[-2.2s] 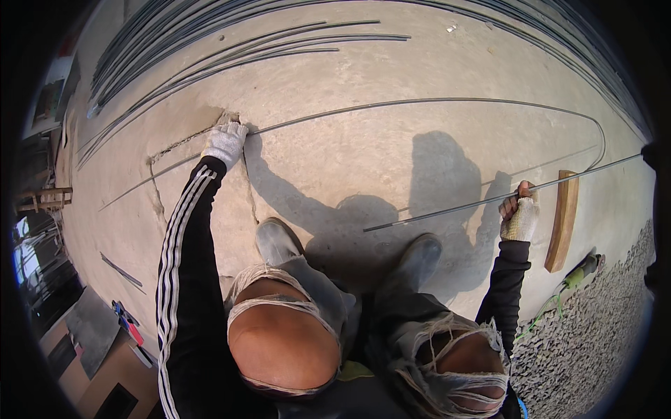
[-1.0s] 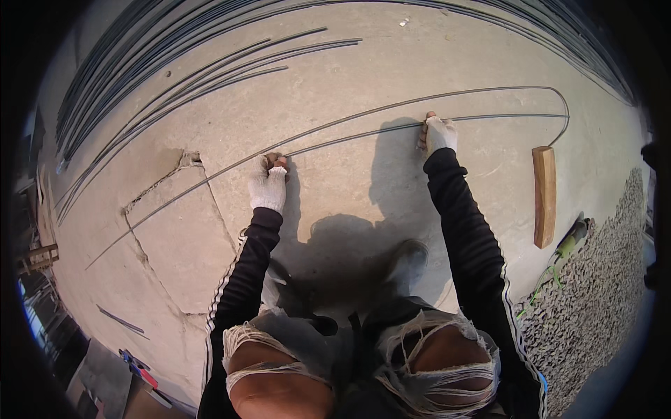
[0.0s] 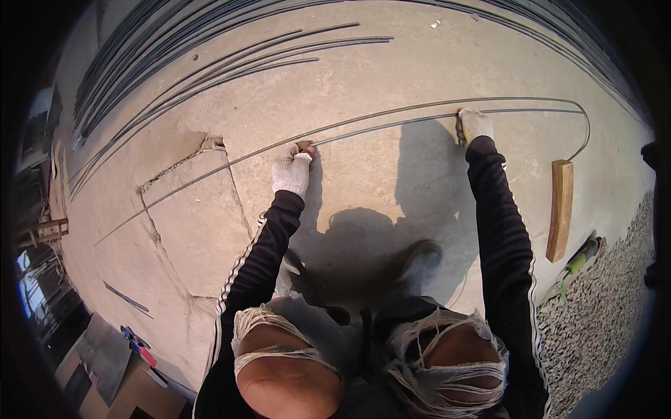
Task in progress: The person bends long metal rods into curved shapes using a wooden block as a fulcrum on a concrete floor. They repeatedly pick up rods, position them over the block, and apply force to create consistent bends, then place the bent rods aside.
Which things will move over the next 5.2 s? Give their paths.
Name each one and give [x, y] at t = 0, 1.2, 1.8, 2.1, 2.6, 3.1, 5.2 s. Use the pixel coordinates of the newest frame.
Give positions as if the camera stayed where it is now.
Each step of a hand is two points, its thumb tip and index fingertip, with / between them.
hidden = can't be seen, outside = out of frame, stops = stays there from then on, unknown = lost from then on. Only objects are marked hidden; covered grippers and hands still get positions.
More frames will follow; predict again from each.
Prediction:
straight rebar piece: [446, 115] [450, 111] [449, 110] [448, 111] [450, 114] [486, 110] [484, 119]
left hand: [309, 149]/[311, 150] [309, 141]/[310, 146] [307, 140]/[311, 144] [304, 144]/[308, 147] [288, 152]/[290, 151] [293, 84]/[283, 93] [546, 120]/[545, 113]
right hand: [461, 108]/[459, 116] [461, 105]/[461, 114] [462, 105]/[466, 115] [459, 104]/[463, 115] [455, 116]/[453, 125] [496, 226]/[492, 221] [571, 141]/[568, 133]

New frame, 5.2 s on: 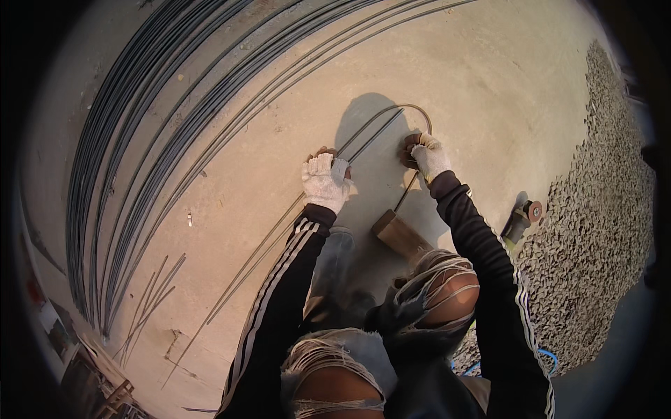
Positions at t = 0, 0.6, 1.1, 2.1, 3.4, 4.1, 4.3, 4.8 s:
right hand: [412, 149]/[404, 142] [394, 134]/[389, 125] [420, 114]/[413, 105] [410, 106]/[407, 102] stops

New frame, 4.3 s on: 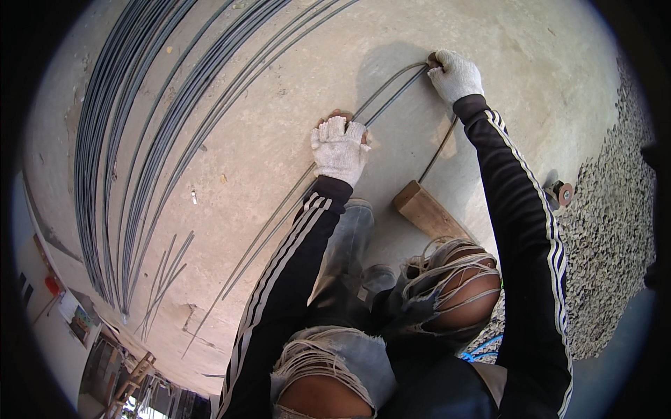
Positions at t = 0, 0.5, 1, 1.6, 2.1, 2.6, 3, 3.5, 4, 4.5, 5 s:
straight rebar piece: [310, 185] [311, 185] [310, 186] [311, 185] [310, 185] [310, 185] [312, 185] [339, 171] [224, 182] [209, 189] [214, 237]
left hand: [364, 137]/[358, 131] [364, 139]/[358, 132] [363, 137]/[357, 132] [363, 139]/[357, 131] [364, 139]/[358, 131] [364, 136]/[357, 132] [363, 133]/[354, 130] [372, 158]/[364, 137] [306, 124]/[306, 105] [259, 146]/[261, 121] [245, 208]/[242, 192]
right hand: [432, 66]/[433, 62] [431, 66]/[432, 62] [433, 67]/[433, 64] [433, 65]/[432, 62] [432, 67]/[433, 62] [432, 65]/[432, 62] [470, 103]/[471, 102] [470, 187]/[470, 188] [474, 161]/[473, 162] [453, 146]/[453, 145] [431, 125]/[433, 124]

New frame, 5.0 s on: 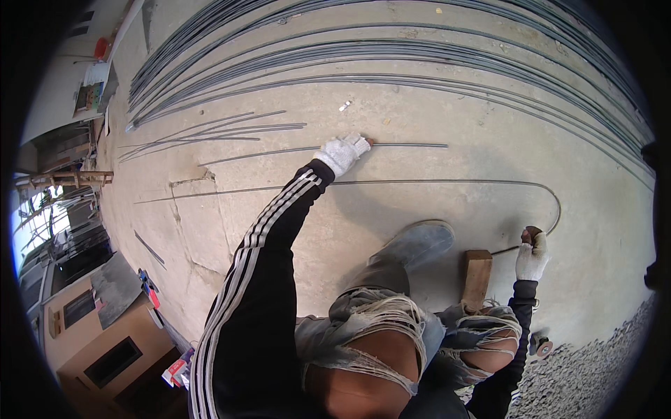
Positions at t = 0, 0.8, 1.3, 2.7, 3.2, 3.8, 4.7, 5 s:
long rebar with hooked end: [351, 182] [401, 177] [398, 176] [436, 158] [430, 157] [444, 191] [389, 251] [387, 255]
left hand: [357, 154]/[370, 142] [375, 184]/[377, 177] [384, 172]/[388, 160] [412, 159]/[416, 150] [411, 160]/[412, 153] [419, 190]/[428, 185] [348, 256]/[362, 250] [350, 260]/[362, 254]
right hand: [526, 232]/[526, 232] [509, 244]/[511, 242] [512, 295]/[514, 289] [447, 357]/[452, 357] [501, 283]/[501, 283] [520, 265]/[518, 267] [445, 315]/[445, 315] [451, 318]/[451, 320]

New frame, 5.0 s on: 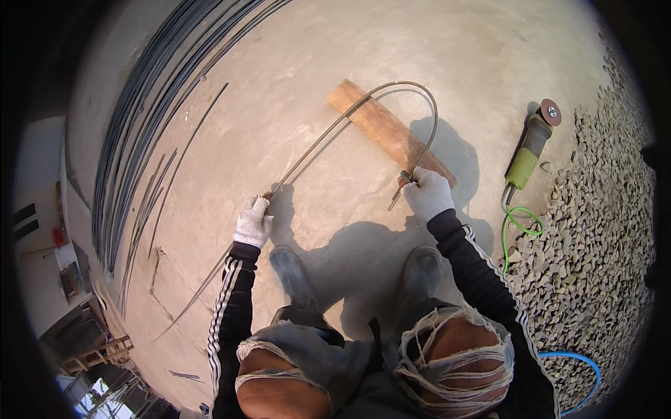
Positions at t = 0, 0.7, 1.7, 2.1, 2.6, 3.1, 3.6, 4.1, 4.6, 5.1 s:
long rebar with hooked end: [283, 181] [274, 176] [279, 193] [278, 191] [291, 174] [290, 176] [287, 187] [269, 201] [324, 143] [327, 129]
left hand: [266, 217]/[267, 202] [261, 209]/[268, 183] [270, 223]/[270, 208] [270, 222]/[268, 208] [275, 214]/[273, 199] [276, 210]/[270, 193] [239, 251]/[220, 236] [223, 282]/[208, 268] [219, 284]/[214, 274] [233, 251]/[231, 238]
right hand: [403, 180]/[413, 186] [427, 164]/[431, 171] [401, 187]/[411, 191] [394, 190]/[402, 193] [401, 183]/[413, 188] [404, 181]/[411, 189] [471, 123]/[465, 124] [495, 99]/[490, 100] [485, 98]/[486, 112] [507, 76]/[504, 75]

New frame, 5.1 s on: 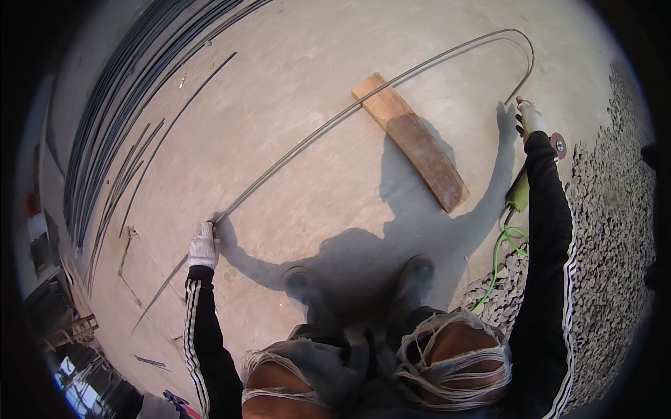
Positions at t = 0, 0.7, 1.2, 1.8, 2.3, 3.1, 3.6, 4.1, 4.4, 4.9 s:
long rebar with hooked end: [330, 120] [359, 108] [388, 100] [369, 116] [353, 121] [384, 100] [355, 120] stops
wooden block: [413, 140] [413, 140] [413, 140] [382, 140] [359, 143] [369, 154] stops
green angle grinder: [527, 178] [527, 178] [527, 178] [527, 178] [527, 178] [539, 174] [458, 180] [456, 215] [490, 203] [487, 177]
left hand: [212, 239]/[211, 225] [291, 176]/[291, 161] [342, 142]/[344, 130] [342, 148]/[342, 135] [327, 146]/[326, 137] [355, 155]/[345, 140] [441, 172]/[420, 170] [443, 172]/[431, 172] [421, 175]/[422, 150] [447, 229]/[437, 181]
right hand: [521, 102]/[517, 100] [522, 194]/[536, 194] [492, 182]/[522, 170] [401, 194]/[416, 174] [381, 194]/[399, 174] [508, 184]/[521, 190] [417, 222]/[446, 190] [435, 204]/[421, 189] [464, 171]/[443, 167] [470, 153]/[457, 157]

